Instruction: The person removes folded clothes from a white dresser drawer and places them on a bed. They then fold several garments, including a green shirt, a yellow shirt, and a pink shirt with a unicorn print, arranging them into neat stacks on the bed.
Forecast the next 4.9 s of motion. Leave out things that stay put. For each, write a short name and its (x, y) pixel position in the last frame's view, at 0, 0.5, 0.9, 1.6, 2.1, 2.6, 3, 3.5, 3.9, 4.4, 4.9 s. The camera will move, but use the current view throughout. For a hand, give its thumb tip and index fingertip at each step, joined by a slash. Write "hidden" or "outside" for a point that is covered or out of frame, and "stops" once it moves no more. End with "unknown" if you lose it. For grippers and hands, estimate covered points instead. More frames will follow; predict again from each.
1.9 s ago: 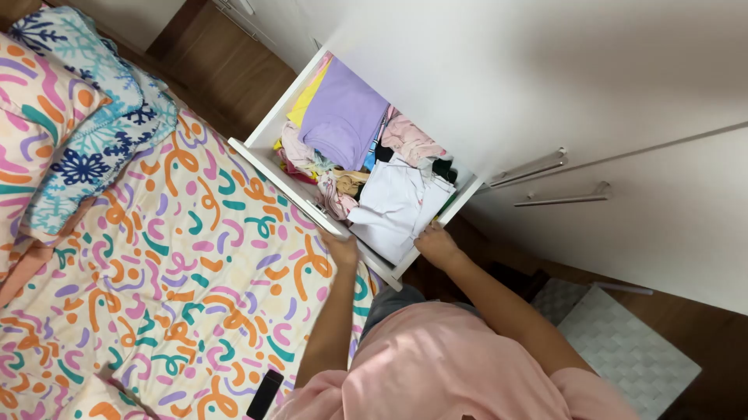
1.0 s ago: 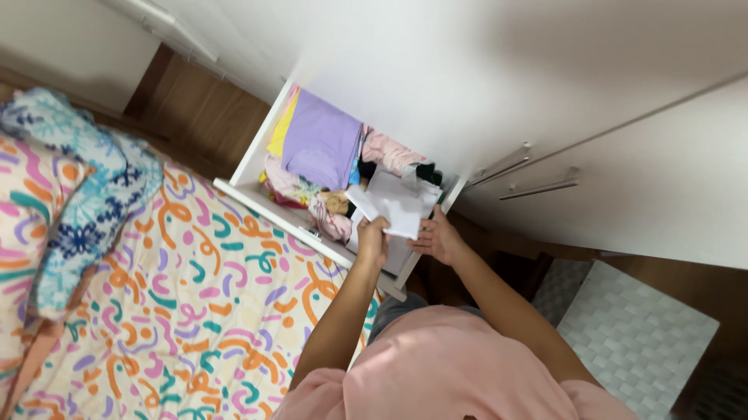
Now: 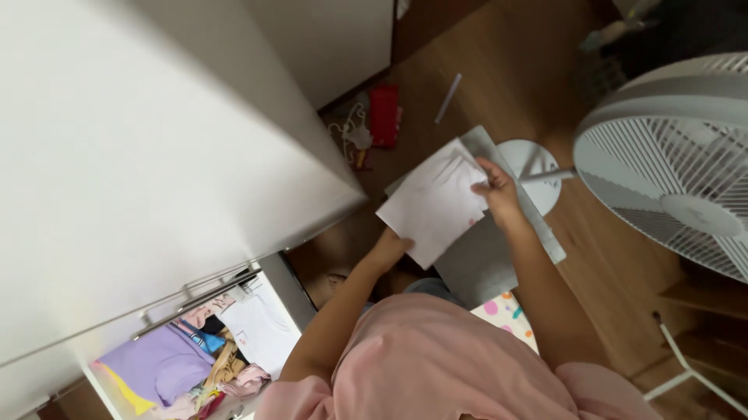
folded white shirt: (435, 202) (438, 192) (449, 184) stops
folded white shirts with pink mark: (259, 329) (259, 329) (259, 329) (273, 325) (265, 327) (219, 393) (325, 305) (462, 248) (498, 258) (497, 262) (487, 259)
left hand: (411, 243)/(410, 221) (409, 221)/(409, 225) (381, 265)/(382, 263) (281, 344)/(285, 342) (283, 346)/(277, 357) (224, 386)/(194, 392) (279, 358)/(249, 340) (417, 261)/(409, 228) (443, 275)/(439, 269) (471, 276)/(470, 264) (447, 263)/(454, 243)
right hand: (473, 190)/(477, 163) (483, 182)/(488, 166) (404, 220)/(403, 212) (255, 334)/(251, 334) (252, 331)/(248, 330) (273, 302)/(276, 300) (348, 256)/(340, 261) (502, 245)/(490, 244) (549, 234)/(558, 231) (540, 256)/(543, 262) (533, 235)/(515, 224)

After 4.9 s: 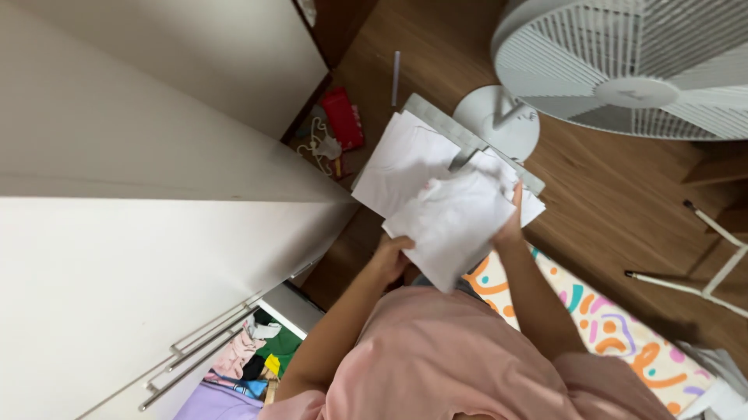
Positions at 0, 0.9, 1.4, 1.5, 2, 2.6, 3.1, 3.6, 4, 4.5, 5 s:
folded white shirts with pink mark: (451, 224) (401, 173) (399, 169) (402, 165) (477, 200) (472, 211) (474, 211) (432, 187) (396, 172) (402, 167) (402, 167)
green shirt with yellow trim: (278, 349) (278, 349) (278, 349) (278, 349) (278, 349) (278, 349) (278, 349) (278, 349) (278, 349) (278, 349) (297, 353)
left hand: (413, 243)/(417, 221) (376, 210)/(364, 207) (384, 198)/(376, 192) (384, 192)/(375, 184) (441, 235)/(438, 227) (439, 247)/(436, 240) (439, 230)/(432, 224) (399, 214)/(388, 203) (362, 201)/(352, 197) (351, 298)/(349, 294) (311, 372)/(312, 367)
right hand: (488, 184)/(471, 181) (438, 152)/(450, 137) (428, 159)/(443, 140) (435, 151)/(444, 134) (516, 188)/(520, 172) (510, 206)/(531, 187) (497, 192)/(522, 171) (454, 168)/(472, 142) (414, 146)/(424, 118) (325, 278)/(323, 277) (288, 361)/(283, 359)

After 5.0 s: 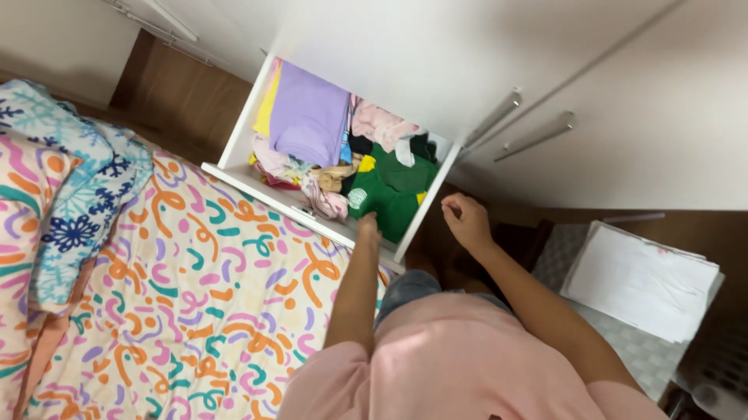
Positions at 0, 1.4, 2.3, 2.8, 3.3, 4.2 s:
green shirt with yellow trim: (390, 192) (614, 282) (714, 297) (695, 354) stops
dark green pants: hidden (394, 187) (394, 187) (394, 187) (394, 187) (378, 190)
left hand: (375, 211)/(371, 208) (523, 267)/(533, 232) (593, 269)/(592, 251) (562, 259)/(560, 247) (387, 203)/(378, 196) (383, 204)/(380, 189)
right hand: (445, 208)/(446, 203) (574, 259)/(553, 248) (684, 305)/(696, 290) (726, 287)/(745, 285) (475, 209)/(474, 204) (444, 187)/(442, 188)

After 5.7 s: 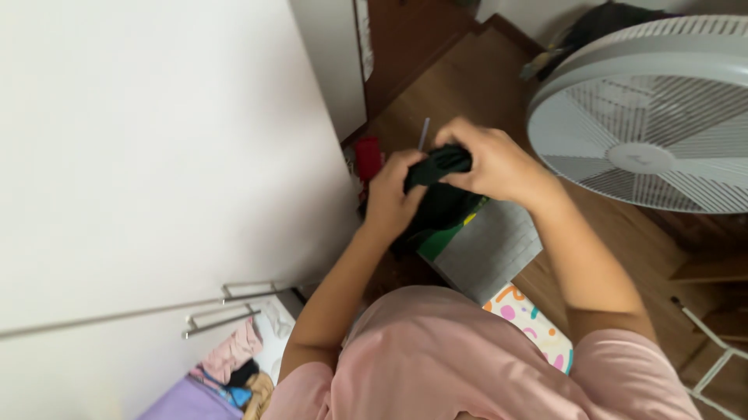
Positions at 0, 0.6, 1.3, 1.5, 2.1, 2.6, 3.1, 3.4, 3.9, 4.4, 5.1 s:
dark green pants: (437, 192) (449, 155) (462, 149) (474, 145) (491, 178) (574, 115) (682, 91) (689, 178) (517, 252) (529, 246) (525, 240)
left hand: (427, 178)/(423, 152) (449, 148)/(431, 119) (503, 92)/(498, 70) (461, 108)/(454, 81) (434, 130)/(430, 131) (449, 28)/(470, 13) outside outside (467, 144)/(470, 141) (410, 196)/(413, 188) (402, 177)/(383, 177)
right hand: (447, 178)/(445, 138) (475, 136)/(515, 112) (480, 108)/(528, 41) (509, 87)/(570, 58) (569, 107)/(636, 103) outside outside outside (622, 308)/(632, 316) (627, 308)/(640, 305) (625, 309)/(634, 312)

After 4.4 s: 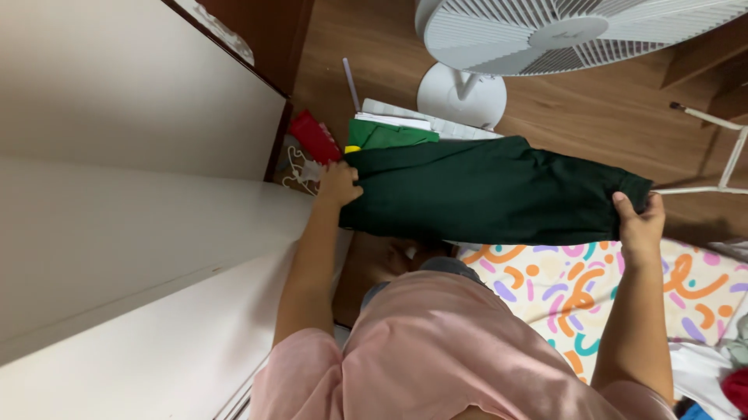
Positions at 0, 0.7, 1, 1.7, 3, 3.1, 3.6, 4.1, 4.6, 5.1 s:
dark green pants: (491, 191) (487, 183) (485, 180) (458, 167) (419, 166) (416, 169) (382, 160) (388, 173) (382, 168) (382, 168)
left hand: (356, 190)/(355, 180) (341, 170)/(324, 175) (343, 173)/(332, 174) (400, 168)/(363, 138) (445, 220)/(445, 198) (447, 223)/(442, 196) (356, 222)/(365, 221) (371, 205)/(368, 212) (360, 245)/(362, 247) (360, 378)/(362, 375)
right hand: (618, 196)/(630, 186) (618, 192)/(628, 189) (619, 191)/(630, 189) (534, 185)/(531, 168) (447, 170)/(438, 176) (438, 167)/(426, 170) (402, 167)/(397, 159) (407, 186)/(409, 172) (339, 248)/(342, 240) (322, 390)/(320, 385)

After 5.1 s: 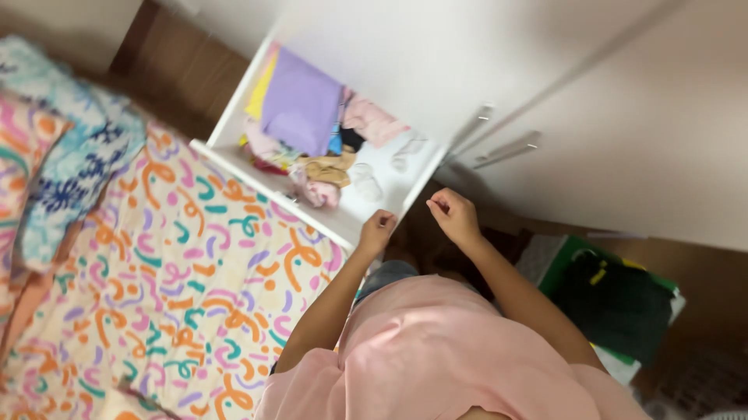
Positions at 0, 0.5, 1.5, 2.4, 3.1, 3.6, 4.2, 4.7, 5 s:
crumpled pink garment: (372, 120) (372, 120) (375, 130) (449, 216) outside (635, 395) (637, 383) hidden hidden
small crumpled white cloth: (408, 149) (408, 149) (408, 149) (472, 185) outside outside (469, 209) (364, 204) (364, 209)
left hand: (395, 219)/(393, 218) (389, 162)/(379, 130) (377, 147)/(379, 123) (433, 232)/(443, 199) outside (569, 405)/(613, 398) (480, 202)/(483, 204) (360, 199)/(360, 193) (361, 205)/(360, 203)
right hand: (429, 202)/(436, 201) (399, 187)/(403, 186) (403, 176)/(404, 177) (487, 193)/(480, 191) outside outside (492, 213)/(479, 216) (400, 170)/(399, 166) (393, 166)/(399, 154)

